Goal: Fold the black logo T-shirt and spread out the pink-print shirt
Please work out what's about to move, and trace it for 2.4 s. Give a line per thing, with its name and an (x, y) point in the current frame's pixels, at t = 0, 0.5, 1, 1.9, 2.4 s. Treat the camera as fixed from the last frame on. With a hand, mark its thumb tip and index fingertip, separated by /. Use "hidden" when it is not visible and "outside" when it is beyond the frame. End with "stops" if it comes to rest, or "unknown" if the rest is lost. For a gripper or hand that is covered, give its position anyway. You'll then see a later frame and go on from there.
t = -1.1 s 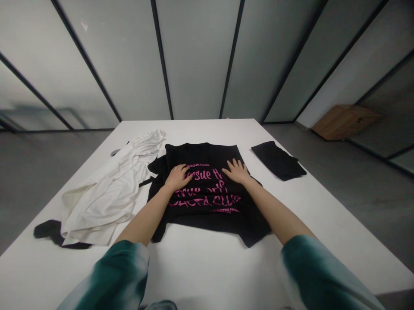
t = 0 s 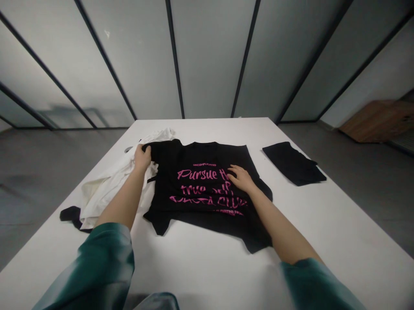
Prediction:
left hand: (149, 148)/(148, 147) (141, 155)/(135, 157) (139, 154)/(132, 156) (176, 141)/(175, 137) (164, 174)/(166, 169)

